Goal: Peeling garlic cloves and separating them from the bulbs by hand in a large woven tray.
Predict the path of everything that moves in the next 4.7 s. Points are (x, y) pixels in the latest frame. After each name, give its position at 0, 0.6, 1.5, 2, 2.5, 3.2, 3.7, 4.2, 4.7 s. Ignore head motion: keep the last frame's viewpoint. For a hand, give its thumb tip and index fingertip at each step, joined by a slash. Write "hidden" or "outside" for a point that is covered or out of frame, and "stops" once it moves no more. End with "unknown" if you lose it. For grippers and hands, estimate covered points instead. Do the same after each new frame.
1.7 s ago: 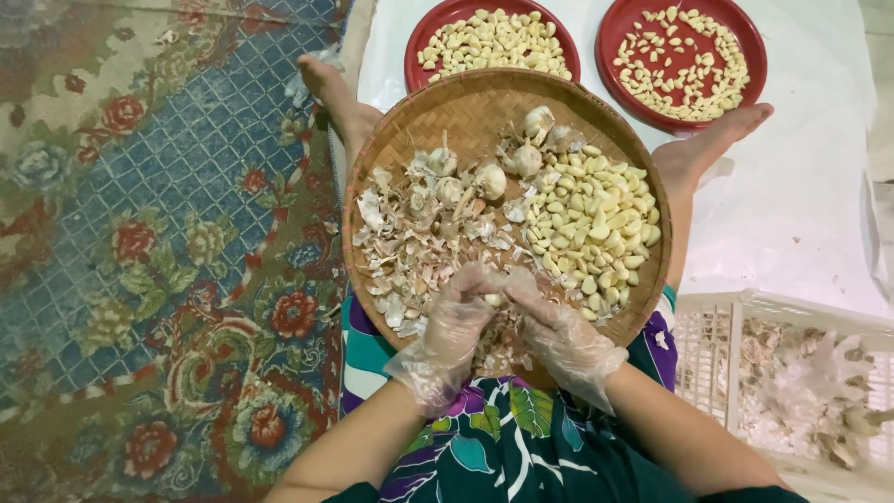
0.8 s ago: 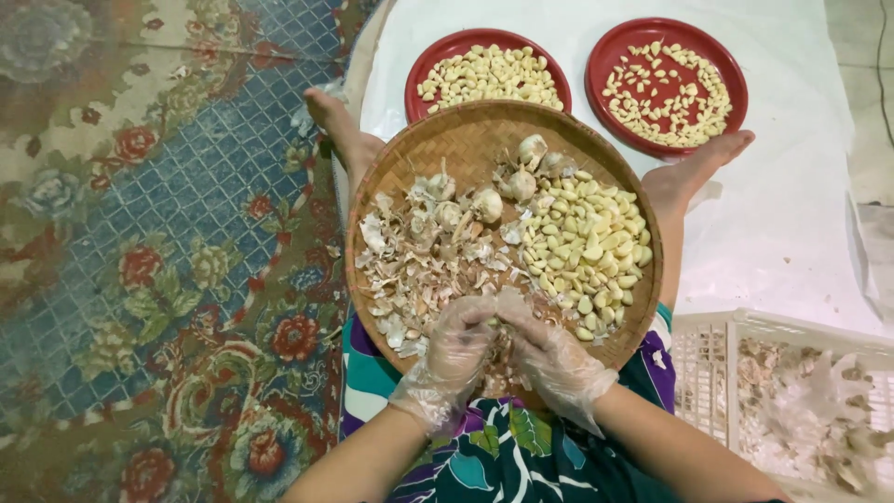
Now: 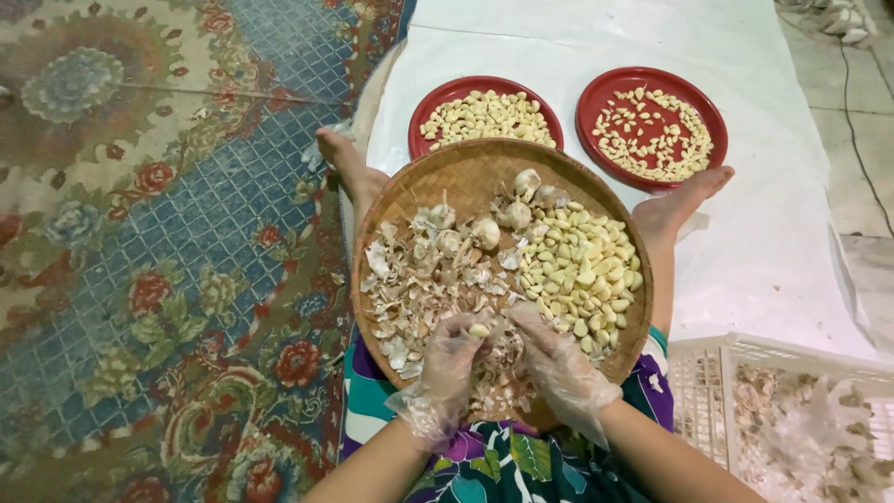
small green knife: hidden hidden hidden (506, 357) (518, 345) (534, 328) (589, 316) (644, 304) (588, 344)
garlic clove: (479, 330) (483, 338) (478, 336) (487, 342) (490, 342) (499, 349) (521, 355) (550, 353) hidden
left hand: (480, 335)/(473, 322) (499, 340)/(485, 329) (481, 331)/(484, 322) (507, 347)/(497, 330) (499, 342)/(491, 330) (514, 351)/(502, 340) (525, 362)/(525, 357) (449, 401)/(450, 390) (474, 436)/(472, 433)
right hand: (529, 350)/(511, 316) (514, 362)/(503, 329) (529, 354)/(512, 339) (516, 371)/(500, 339) (521, 365)/(500, 341) (522, 365)/(509, 343) (522, 367)/(517, 354) (625, 282)/(619, 255) (568, 347)/(550, 322)

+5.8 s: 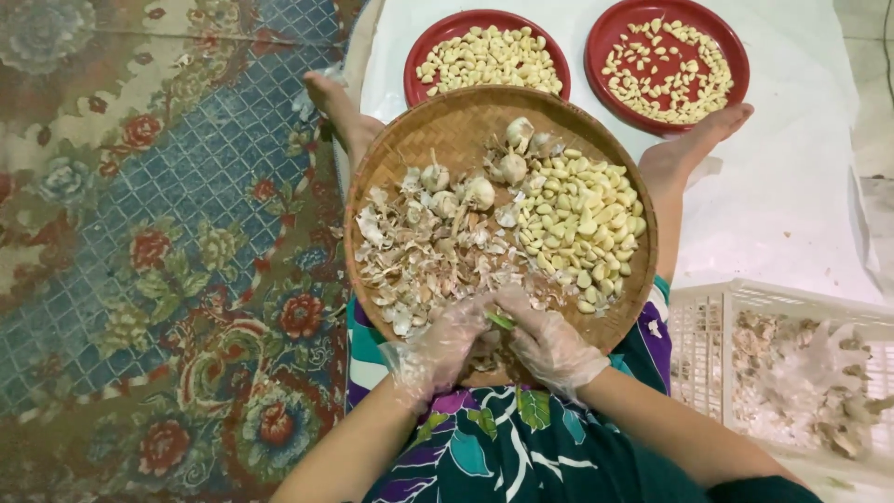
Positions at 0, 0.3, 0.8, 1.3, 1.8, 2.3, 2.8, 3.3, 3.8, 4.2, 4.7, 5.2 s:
small green knife: (503, 321) (501, 322) (496, 324) (496, 325) (517, 300) (504, 330) (499, 329) (499, 329) hidden hidden hidden (493, 340)
garlic clove: hidden hidden hidden (487, 333) (497, 324) (554, 313) stops
left hand: (500, 328)/(507, 307) (498, 323)/(509, 306) (505, 337)/(514, 322) (509, 322)/(519, 315) (505, 333)/(515, 315) (490, 322)/(491, 293) (492, 322)/(497, 297) (497, 326)/(497, 297) (496, 323)/(497, 291) (488, 313)/(483, 295) (488, 303)/(490, 291) (485, 322)/(480, 305)
right hand: (519, 337)/(502, 306) (513, 340)/(496, 309) (509, 336)/(495, 311) (498, 327)/(487, 331) (517, 299)/(519, 310) (518, 345)/(499, 315) (511, 343)/(491, 317) (512, 339)/(489, 314) (509, 338)/(487, 307) (519, 338)/(498, 298) (528, 321)/(509, 292) (510, 362)/(486, 322)

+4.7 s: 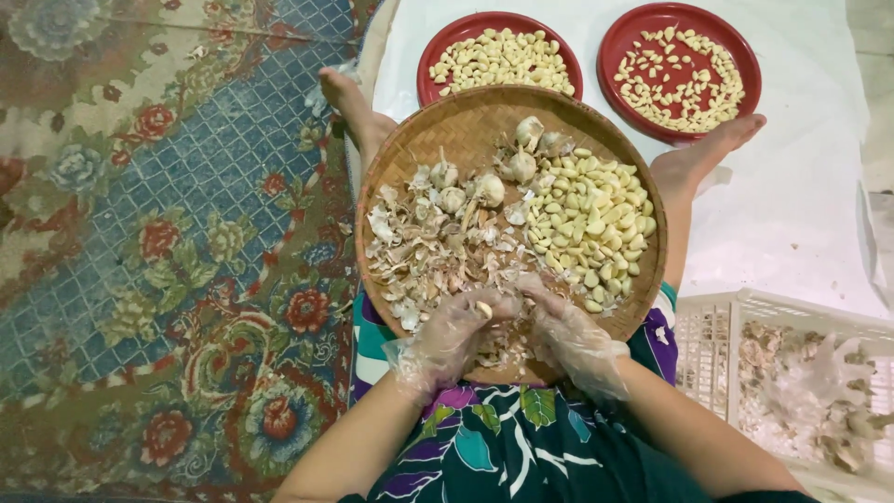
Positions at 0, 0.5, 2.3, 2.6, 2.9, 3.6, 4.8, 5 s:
small green knife: hidden (503, 339) (642, 258) (647, 254) (631, 273) (582, 283) (528, 286) (536, 281)
left hand: (499, 301)/(501, 290) (496, 320)/(490, 303) (512, 314)/(516, 297) (461, 270)/(455, 246) (484, 295)/(481, 269) (422, 257)/(408, 254) (517, 306)/(514, 293) (523, 304)/(518, 292)
right hand: (538, 321)/(519, 291) (520, 361)/(496, 320) (611, 246)/(604, 237) (641, 217)/(642, 196) (622, 259)/(610, 242) (565, 283)/(555, 293) (506, 303)/(504, 291) (516, 296)/(512, 295)

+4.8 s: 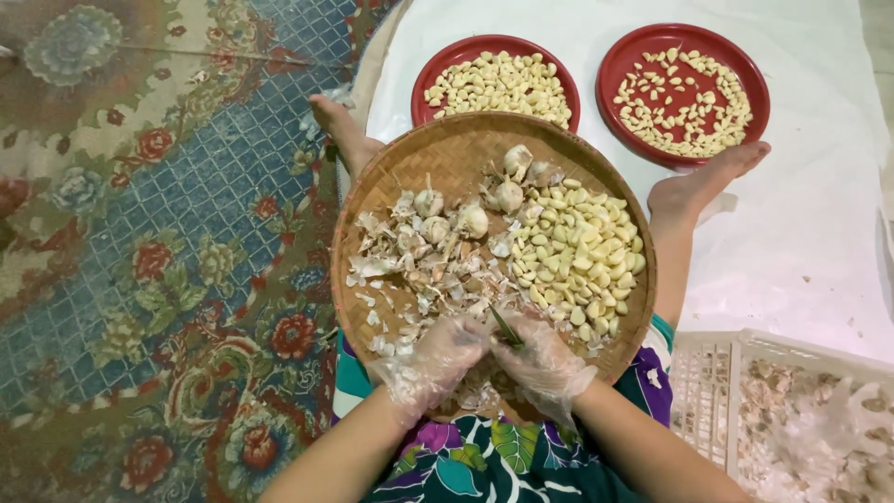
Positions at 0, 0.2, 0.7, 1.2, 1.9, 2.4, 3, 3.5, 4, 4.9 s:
small green knife: (506, 328) (512, 325) (502, 328) (494, 330) (492, 338) (494, 334) (482, 340) stops
garlic clove: hidden (492, 348) (469, 319) (480, 324) (480, 328) (482, 329) (473, 326) (466, 323) (474, 327) (525, 345)
left hand: (491, 351)/(490, 336) (496, 349)/(494, 335) (475, 322)/(474, 315) (496, 330)/(490, 327) (498, 337)/(494, 308) (485, 332)/(486, 311) (485, 346)/(500, 317) (471, 325)/(484, 300) (485, 339)/(492, 308) (463, 317)/(473, 303)
right hand: (482, 346)/(480, 333) (490, 341)/(486, 339) (499, 344)/(487, 313) (503, 345)/(487, 317) (499, 339)/(486, 327) (495, 334)/(485, 323) (488, 349)/(481, 343) (520, 318)/(513, 301) (493, 347)/(477, 320) (481, 355)/(470, 316)

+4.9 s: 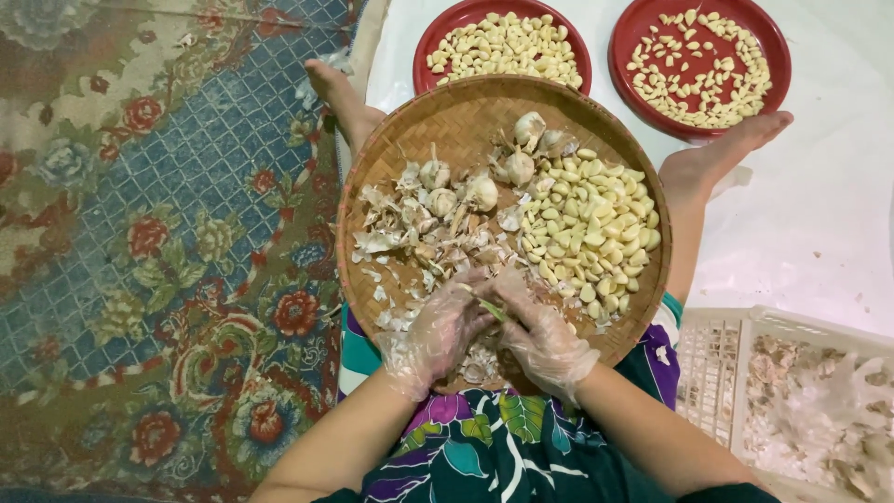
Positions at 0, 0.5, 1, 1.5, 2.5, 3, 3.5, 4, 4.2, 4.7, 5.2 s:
garlic clove: (539, 319) (570, 330) hidden hidden hidden hidden hidden hidden hidden hidden hidden
left hand: (474, 291)/(484, 276) (492, 292)/(503, 265) (493, 306)/(499, 286) (488, 306)/(493, 290) (483, 295)/(500, 285) (486, 296)/(490, 283) (492, 306)/(493, 288) (483, 293)/(482, 283) (486, 293)/(489, 283) (486, 292)/(494, 282) (480, 301)/(490, 280)
right hand: (492, 329)/(481, 290) (494, 332)/(484, 300) (504, 315)/(484, 285) (508, 321)/(490, 299) (496, 310)/(473, 294) (518, 303)/(513, 275) (499, 327)/(488, 304) (495, 332)/(483, 304) (490, 331)/(480, 298) (487, 322)/(476, 290) (519, 303)/(513, 276)

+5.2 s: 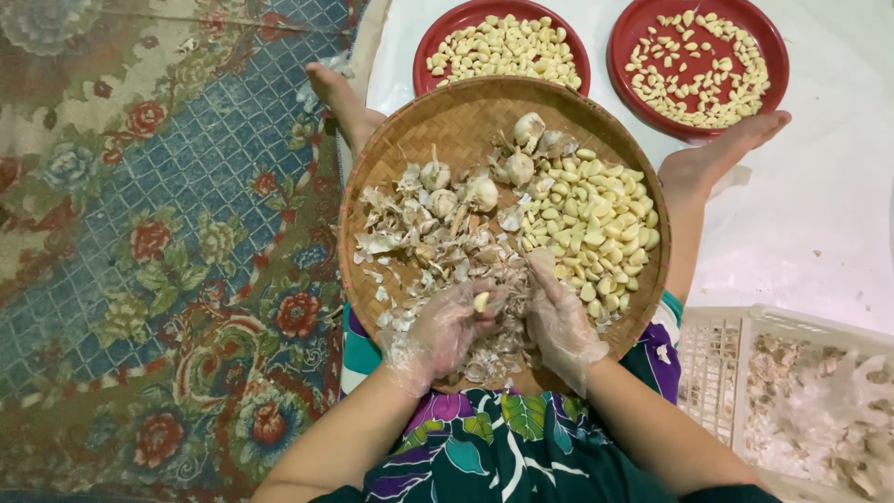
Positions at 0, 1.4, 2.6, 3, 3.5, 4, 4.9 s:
small green knife: hidden (496, 304) hidden hidden hidden hidden (519, 324)
left hand: (481, 302)/(491, 281) (500, 308)/(503, 282) (488, 310)/(498, 283) (484, 304)/(493, 289) (484, 300)/(487, 280) (487, 298)/(495, 284) (524, 329)/(525, 320)
right hand: (520, 303)/(514, 277) (505, 325)/(489, 298) (503, 318)/(483, 286) (506, 321)/(483, 289) (504, 320)/(488, 290) (504, 309)/(489, 280) (514, 332)/(497, 298)

